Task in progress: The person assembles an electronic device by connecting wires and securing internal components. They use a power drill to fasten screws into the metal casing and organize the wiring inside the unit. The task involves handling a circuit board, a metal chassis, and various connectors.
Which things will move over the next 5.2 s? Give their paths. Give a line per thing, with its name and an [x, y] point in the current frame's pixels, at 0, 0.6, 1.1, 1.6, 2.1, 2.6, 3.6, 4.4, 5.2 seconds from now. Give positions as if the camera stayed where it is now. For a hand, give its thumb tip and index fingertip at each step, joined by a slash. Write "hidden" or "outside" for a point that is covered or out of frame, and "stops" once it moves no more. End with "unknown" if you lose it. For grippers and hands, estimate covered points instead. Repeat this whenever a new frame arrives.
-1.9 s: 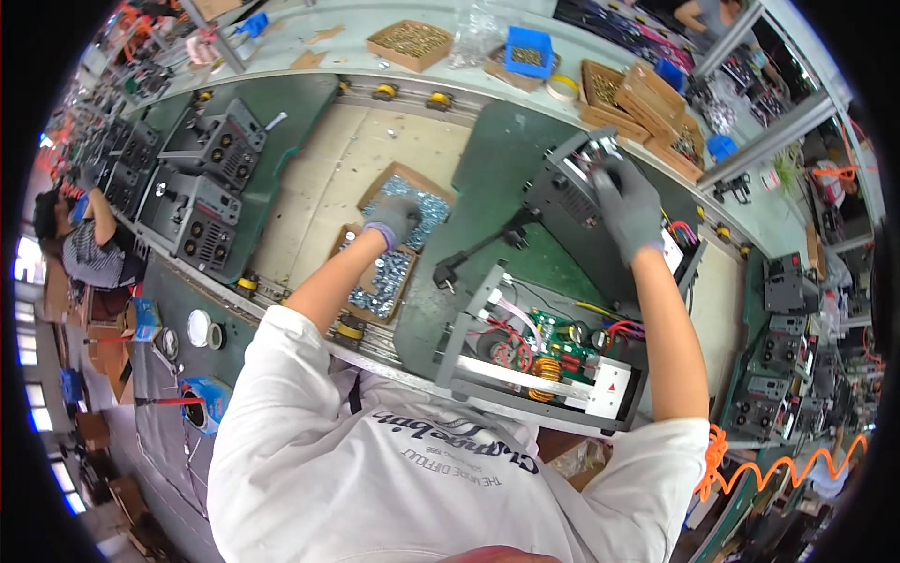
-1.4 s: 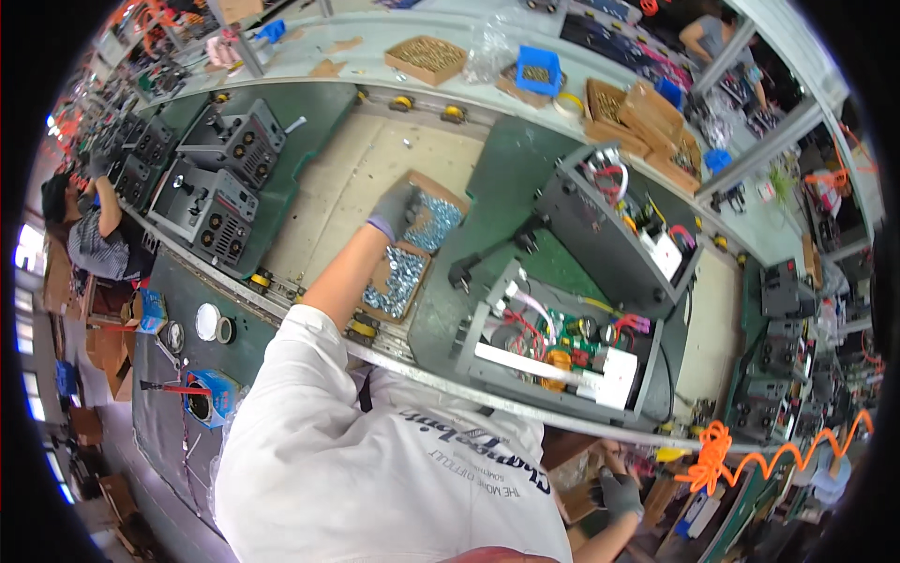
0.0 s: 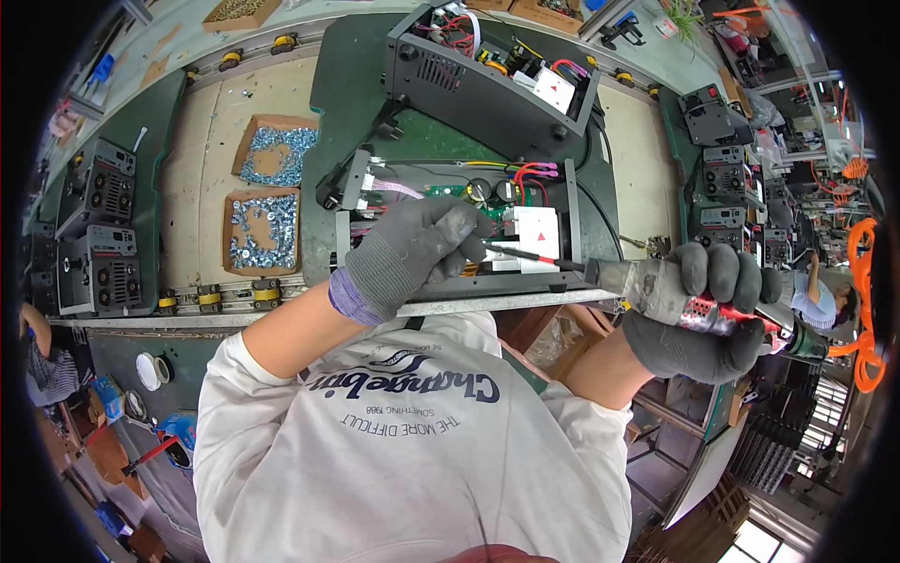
red and grey pneumatic screwdriver: [696, 303] [687, 291] [694, 302] [683, 294] [640, 270] [611, 262] [722, 259] [705, 246] [717, 251]
left hand: [480, 208]/[482, 237] [473, 203]/[483, 235] [446, 187]/[475, 216] [471, 258]/[443, 256] [470, 248]/[444, 257] [474, 251]/[451, 260] [497, 169]/[504, 185] [482, 159]/[489, 163] [486, 165]/[494, 157]
right hand: [758, 341]/[770, 299] [754, 338]/[778, 283] [763, 357]/[786, 303] [739, 330]/[772, 251] [681, 326]/[693, 219] [637, 306]/[647, 211] [780, 303]/[819, 229] [760, 294]/[781, 225] [781, 283]/[796, 217]

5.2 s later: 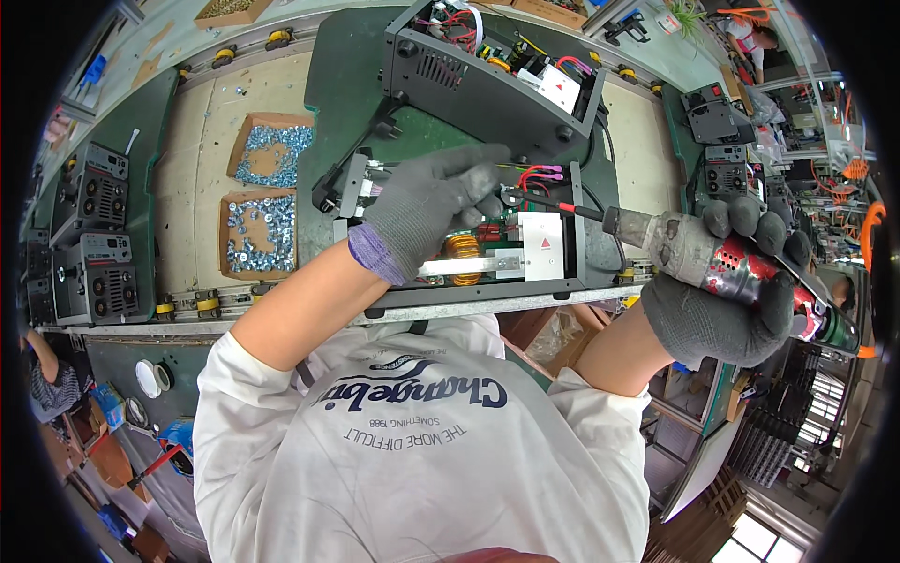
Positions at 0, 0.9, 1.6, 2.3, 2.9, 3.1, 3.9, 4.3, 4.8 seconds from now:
red and grey pneumatic screwdriver: [727, 267] [704, 320] [668, 318] [656, 282] [751, 304] [757, 271] [731, 231] [735, 197] [720, 156]
left hand: [492, 170]/[499, 160] [481, 154]/[490, 161] [486, 178]/[511, 177] [480, 176]/[508, 177] [505, 171]/[512, 184] [499, 168]/[510, 177] [467, 122]/[506, 167] [488, 78]/[464, 58] [502, 71]/[469, 77]
right hand: [787, 303]/[806, 237] [747, 345]/[791, 278] [691, 348]/[743, 259] [648, 299]/[684, 209] [802, 346]/[856, 256] [801, 322]/[848, 251] [781, 265]/[803, 201] [771, 222]/[778, 178] [753, 172]/[759, 138]

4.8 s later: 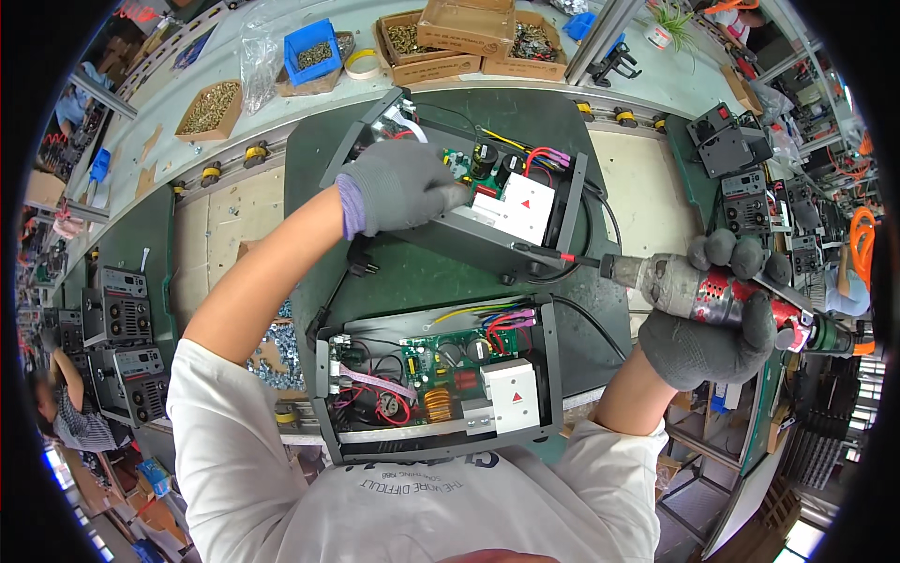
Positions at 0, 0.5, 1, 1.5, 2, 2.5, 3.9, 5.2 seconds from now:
red and grey pneumatic screwdriver: [719, 298] [674, 205] [621, 126] [576, 98] [571, 78] [641, 63] [672, 151] [609, 102]
open grey chassis with circuit board: [461, 183] [460, 185] [457, 184] [452, 188] [446, 188] [445, 193] [445, 193] [436, 196]
left hand: [462, 193]/[433, 199] [464, 194]/[427, 198] [473, 189]/[434, 195] [474, 186]/[445, 197] [466, 157]/[458, 147] [415, 137]/[430, 144] [383, 141]/[425, 160] [415, 192]/[435, 182]
right hand: [761, 317]/[776, 261] [711, 206]/[719, 138] [601, 105]/[603, 43] [556, 77]/[563, 33] [541, 57]/[516, 59] [623, 20]/outside [726, 121]/[716, 59] [589, 73]/[568, 76]

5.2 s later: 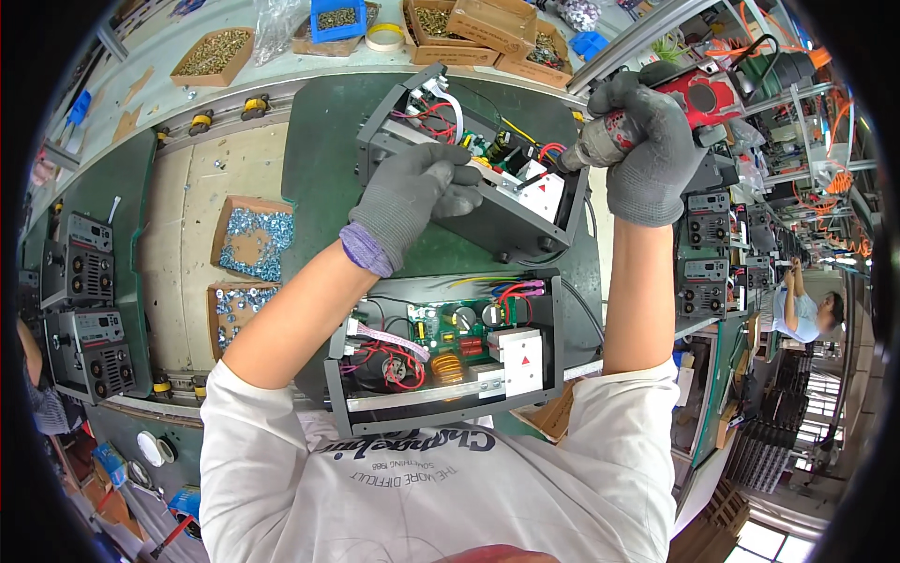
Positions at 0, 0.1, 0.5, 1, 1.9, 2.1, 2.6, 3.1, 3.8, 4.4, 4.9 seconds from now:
red and grey pneumatic screwdriver: [650, 120] [649, 118] [642, 113] [644, 117] [665, 271] [601, 352] [508, 408] [520, 399] [515, 373] [506, 372] [504, 374]
open grey chassis with circuit board: [475, 166] [476, 166] [474, 165] [469, 167] [438, 228] stops
left hand: [450, 161]/[463, 157] [450, 159]/[463, 155] [446, 156]/[460, 151] [445, 149]/[460, 141] [252, 223]/[250, 212] [406, 299]/[390, 223] [454, 409]/[450, 384] [434, 441]/[401, 390] [378, 408]/[318, 346] [360, 395]/[331, 356] [362, 396]/[326, 352]
right hand: [641, 96]/[621, 93] [639, 91]/[623, 92] [625, 82]/[623, 70] [632, 97]/[623, 76] [706, 259]/[719, 191] [658, 367]/[671, 283] [523, 457]/[538, 394] [528, 450]/[533, 389] [522, 408]/[532, 340] [523, 406]/[513, 341] [523, 391]/[497, 341]

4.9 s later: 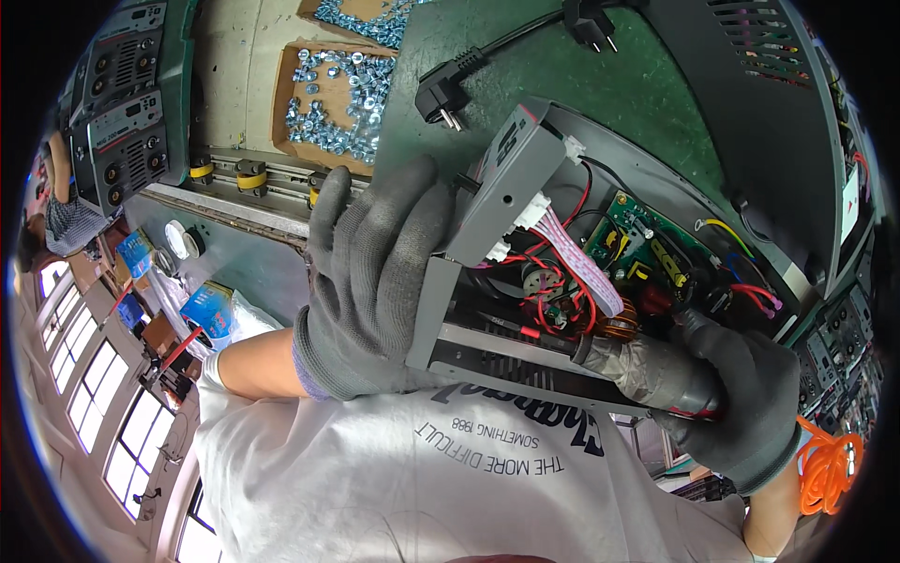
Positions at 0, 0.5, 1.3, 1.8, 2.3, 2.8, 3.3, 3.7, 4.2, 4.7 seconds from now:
red and grey pneumatic screwdriver: [669, 377] [672, 371] [852, 198] [842, 153] [845, 155] [840, 148] [859, 190] [801, 427] [671, 420] [694, 382]
open grey chassis with circuit board: [598, 274] [605, 276] [629, 286] stops
open grey chassis with circuit board: [766, 127] [766, 127] [783, 70] [772, 62] [767, 64] [764, 58] [775, 70] stops
left hand: [476, 305]/[448, 207] [464, 309]/[458, 275] unknown
right hand: [667, 406]/[699, 341] [687, 402]/[705, 332] [841, 252]/[862, 199] [838, 204]/[851, 154] unknown

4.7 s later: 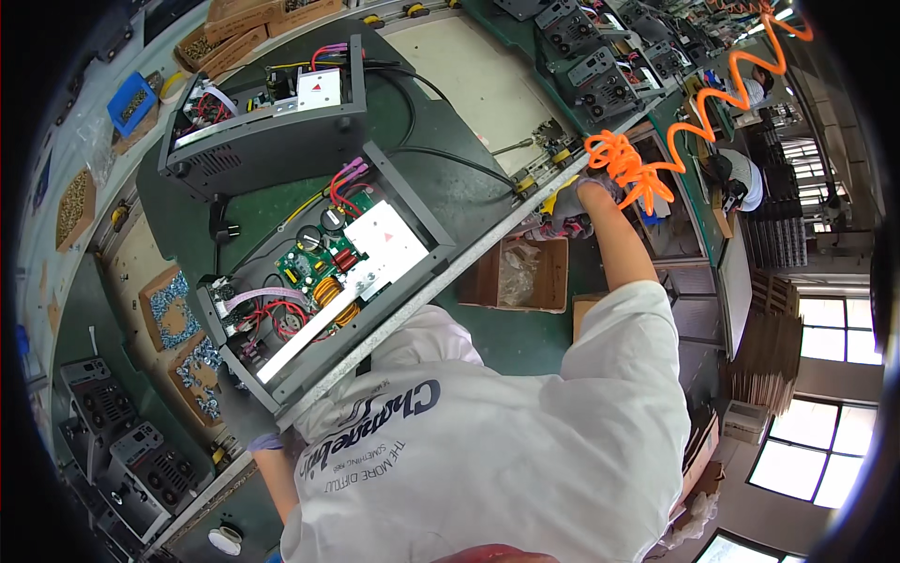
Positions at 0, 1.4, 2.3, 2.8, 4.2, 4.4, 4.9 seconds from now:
green conveyor pallet: [288, 200] [285, 201] [427, 104] [427, 104] [427, 104] [427, 104] hidden
grey chassis with spool spindle: [96, 401] [96, 401] [96, 401] [96, 401] [96, 401] [96, 401] [215, 207]
left hand: [250, 372]/[222, 362] [269, 378]/[233, 370] [405, 292]/[388, 251] [326, 294]/[301, 259] [351, 434]/[326, 390] [319, 371]/[295, 349] [390, 341]/[368, 320]
right hand: [574, 227]/[582, 213] [464, 214]/[476, 214] [407, 287]/[419, 253] [448, 218]/[464, 186] [314, 282]/[308, 270] [332, 169]/[319, 148] [293, 176]/[292, 144]

